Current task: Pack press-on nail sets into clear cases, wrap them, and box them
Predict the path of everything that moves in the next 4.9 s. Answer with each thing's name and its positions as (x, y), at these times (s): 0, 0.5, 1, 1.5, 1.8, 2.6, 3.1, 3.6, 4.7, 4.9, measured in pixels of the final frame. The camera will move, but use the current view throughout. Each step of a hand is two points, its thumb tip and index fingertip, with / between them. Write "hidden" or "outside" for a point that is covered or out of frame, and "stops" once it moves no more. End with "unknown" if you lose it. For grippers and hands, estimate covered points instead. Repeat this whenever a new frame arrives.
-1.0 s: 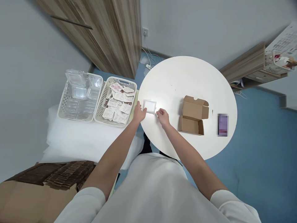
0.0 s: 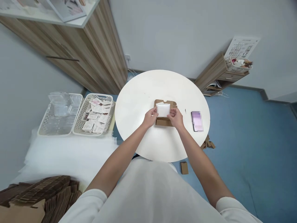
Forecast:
brown cardboard mailer box: (165, 119) (165, 119) (165, 119) (165, 119) (165, 119) (166, 126) (166, 132) stops
white foam-wrapped packet: (163, 110) (170, 128) (172, 138) (175, 143) (177, 142) (177, 142) (177, 142) hidden hidden hidden
left hand: (157, 114)/(158, 107) (164, 133)/(165, 126) (162, 144)/(166, 139) (161, 141)/(163, 139) (156, 129)/(153, 126) (154, 122)/(158, 122) (153, 128)/(156, 130) (156, 137)/(151, 132) (157, 134)/(156, 127) (157, 133)/(157, 127)
right hand: (168, 115)/(170, 111) (172, 131)/(172, 126) (172, 139)/(170, 137) (175, 140)/(173, 138) (183, 131)/(183, 127) (186, 123)/(179, 120) (186, 130)/(178, 130) (176, 141)/(177, 134) (179, 132)/(176, 128) (180, 130)/(176, 133)

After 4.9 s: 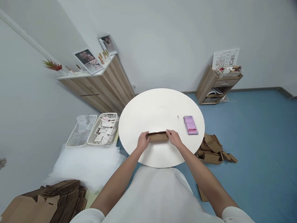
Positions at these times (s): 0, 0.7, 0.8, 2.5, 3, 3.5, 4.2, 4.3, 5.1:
brown cardboard mailer box: (158, 137) (158, 137) (158, 137) (158, 146) (201, 154) (234, 144) hidden hidden hidden
left hand: (149, 138)/(150, 133) (148, 137)/(147, 134) (149, 139)/(148, 136) (146, 145)/(150, 146) (192, 144)/(192, 145) (218, 143)/(214, 142) (146, 142)/(145, 139) (134, 146)/(134, 144) (102, 150)/(102, 148)
right hand: (167, 131)/(165, 135) (168, 137)/(166, 132) (168, 138)/(166, 132) (167, 141)/(168, 140) (215, 153)/(215, 149) (239, 156)/(239, 153) (165, 136)/(164, 132) (151, 138)/(151, 135) (116, 139)/(116, 138)

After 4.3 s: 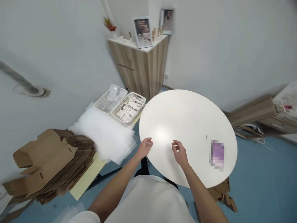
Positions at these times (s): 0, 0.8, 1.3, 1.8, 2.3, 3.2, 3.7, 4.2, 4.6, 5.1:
press-on nail card: hidden hidden (132, 113) (123, 112) (125, 112) (173, 145) (183, 155) (181, 157) (180, 150) (173, 146)
left hand: (153, 143)/(152, 139) (124, 129)/(124, 127) (130, 114)/(131, 115) (123, 113)/(124, 113) (121, 115)/(122, 113) (170, 140)/(168, 141) (176, 153)/(174, 152) (177, 154)/(175, 154) (174, 150)/(173, 150) (168, 154)/(171, 137)
right hand: (175, 147)/(174, 142) (139, 126)/(138, 124) (134, 114)/(133, 114) (124, 115)/(124, 110) (128, 113)/(131, 112) (176, 152)/(178, 153) (189, 156)/(186, 154) (186, 153)/(186, 147) (180, 164)/(189, 147) (174, 155)/(178, 142)

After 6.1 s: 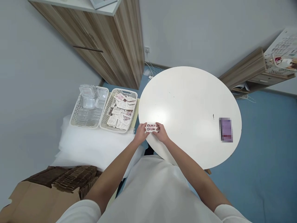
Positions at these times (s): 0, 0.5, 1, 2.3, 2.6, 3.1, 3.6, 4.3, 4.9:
press-on nail card: (151, 127) (151, 126) (150, 124) (149, 120) stops
clear hinged plastic case: hidden hidden hidden hidden hidden hidden hidden (91, 96) (85, 102)
left hand: (148, 133)/(147, 123) (149, 132)/(147, 123) (147, 131)/(145, 124) (145, 139)/(141, 133) (139, 154)/(137, 146) (105, 165)/(104, 155) (83, 123)/(81, 118) (87, 100)/(83, 91) (83, 109)/(78, 99)
right hand: (153, 132)/(156, 123) (154, 131)/(155, 124) (154, 130)/(156, 125) (161, 134)/(161, 130) (156, 143)/(155, 138) (115, 150)/(117, 142) (97, 116)/(100, 110) (93, 104)/(97, 93) (90, 112)/(93, 98)

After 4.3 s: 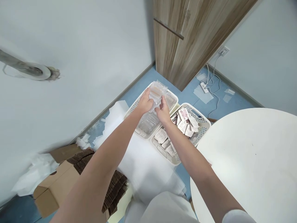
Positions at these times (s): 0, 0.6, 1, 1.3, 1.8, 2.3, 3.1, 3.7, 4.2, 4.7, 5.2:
clear hinged plastic case: (156, 97) (159, 113) (172, 172) (199, 222) outside outside outside outside outside outside outside
left hand: (151, 100)/(151, 88) (152, 120)/(153, 107) (163, 184)/(163, 167) outside/(182, 203) outside outside outside outside outside outside outside
right hand: (155, 109)/(163, 95) (160, 131)/(169, 113) (178, 194)/(182, 174) outside outside outside outside outside outside outside outside

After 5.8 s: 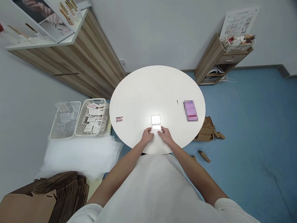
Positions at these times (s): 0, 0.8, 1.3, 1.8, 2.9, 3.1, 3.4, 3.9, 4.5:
press-on nail card: (119, 119) (119, 119) (119, 119) (121, 120) (154, 125) (156, 126) (156, 125) (156, 125) (155, 128)
left hand: (153, 135)/(151, 129) (146, 131)/(145, 125) (118, 124)/(114, 116) (119, 124)/(119, 117) (151, 131)/(151, 122) (153, 132)/(153, 123) (153, 131)/(153, 122) (153, 132)/(152, 121) (150, 130)/(151, 126)
right hand: (159, 132)/(160, 127) (160, 128)/(163, 122) (128, 124)/(128, 117) (125, 124)/(126, 116) (158, 130)/(157, 121) (159, 131)/(159, 122) (160, 130)/(159, 121) (160, 131)/(159, 121) (160, 130)/(159, 123)

